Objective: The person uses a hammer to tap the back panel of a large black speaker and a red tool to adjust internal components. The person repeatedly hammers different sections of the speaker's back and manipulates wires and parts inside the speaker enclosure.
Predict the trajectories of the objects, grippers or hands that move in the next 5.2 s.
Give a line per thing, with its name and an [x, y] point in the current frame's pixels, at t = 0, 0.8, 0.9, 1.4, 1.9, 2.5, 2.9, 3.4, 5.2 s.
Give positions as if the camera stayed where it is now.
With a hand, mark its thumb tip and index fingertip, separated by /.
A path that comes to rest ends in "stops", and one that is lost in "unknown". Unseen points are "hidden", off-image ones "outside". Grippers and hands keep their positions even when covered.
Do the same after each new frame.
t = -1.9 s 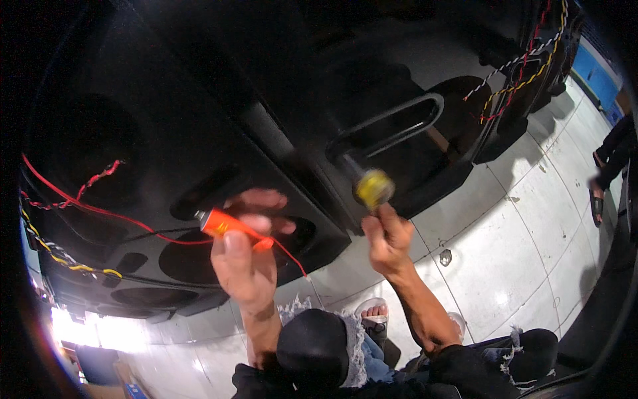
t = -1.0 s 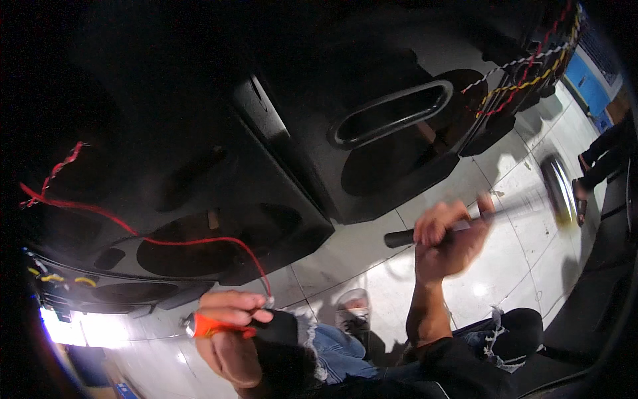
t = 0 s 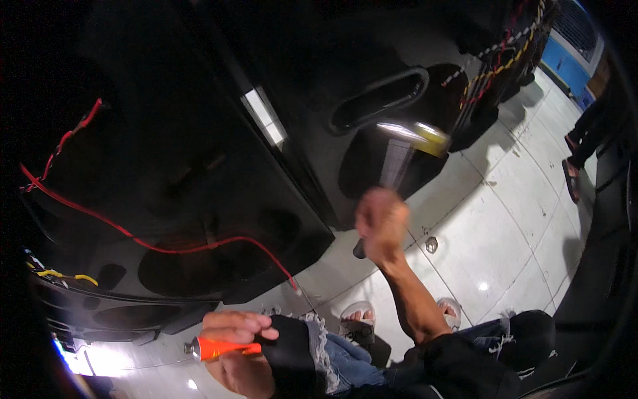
mallet with yellow and black tips: [395, 170] [492, 215] [507, 229] [385, 165] [487, 225] [449, 141] [503, 192] [357, 160] [462, 121]
orange-red glue tube: [222, 348] [219, 354] [223, 352] [232, 349] [227, 348] [229, 354] [224, 358] [244, 344] [233, 357]
left hand: [217, 357]/[240, 329] [214, 354]/[236, 335] [216, 350]/[238, 330] [234, 355]/[253, 332] [228, 355]/[249, 333] [232, 367]/[251, 336] [227, 367]/[248, 340] [251, 352]/[267, 328] [243, 371]/[260, 341]
right hand: [384, 192]/[365, 208] [475, 228]/[429, 214] [500, 233]/[455, 211] [367, 194]/[362, 198] [469, 236]/[423, 217] [421, 167]/[402, 177] [484, 196]/[442, 192] [351, 179]/[354, 194] [438, 141]/[419, 159]

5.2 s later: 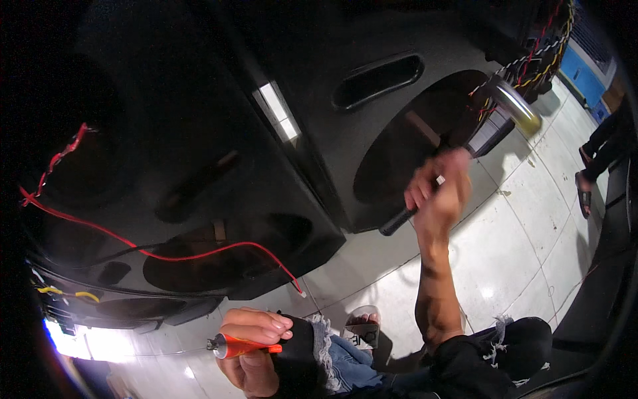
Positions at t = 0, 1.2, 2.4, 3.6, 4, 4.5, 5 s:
mallet with yellow and black tips: [473, 138] [482, 178] [482, 189] [540, 118] [569, 158] [543, 153] [543, 161]
orange-red glue tube: [242, 346] [241, 350] [309, 315] [407, 254] [393, 255] [389, 262] [383, 264]
left hand: [250, 359]/[268, 334] [246, 359]/[266, 335] [328, 324]/[333, 299] [419, 250]/[413, 251] [407, 251]/[400, 253] [403, 257]/[397, 257] [399, 260]/[391, 260]
right hand: [448, 157]/[429, 173] [456, 193]/[425, 190] [475, 197]/[469, 200] [532, 138]/[509, 139] [542, 142]/[519, 135] [528, 175]/[504, 170] [523, 171]/[498, 165]

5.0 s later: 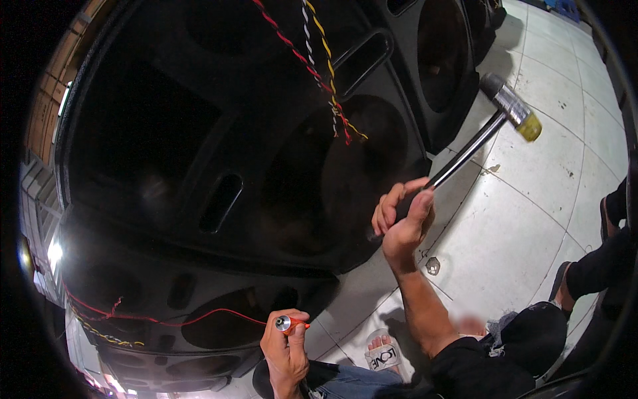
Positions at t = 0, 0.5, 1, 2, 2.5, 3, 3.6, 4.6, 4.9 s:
mallet with yellow and black tips: [465, 155] [456, 156] [439, 83] [466, 124] [471, 109] [368, 140] [462, 160] [356, 144] [396, 75]
right hand: [429, 190]/[399, 195] [414, 190]/[393, 200] [422, 123]/[405, 136] [436, 156]/[407, 169] [413, 129]/[392, 147] [370, 177]/[360, 197] [411, 186]/[387, 202] [360, 180]/[355, 196] [397, 113]/[383, 126]

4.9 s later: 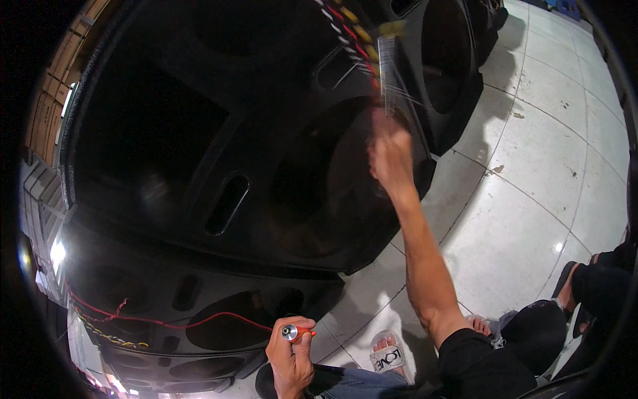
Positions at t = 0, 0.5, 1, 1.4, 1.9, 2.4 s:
mallet with yellow and black tips: [387, 85] [368, 141] [439, 131] [448, 150] [385, 142] [370, 82]
right hand: [388, 122]/[376, 134] [372, 179]/[361, 200] [412, 162]/[389, 178] [416, 176]/[389, 187] [364, 177]/[354, 190] [372, 109]/[362, 136]

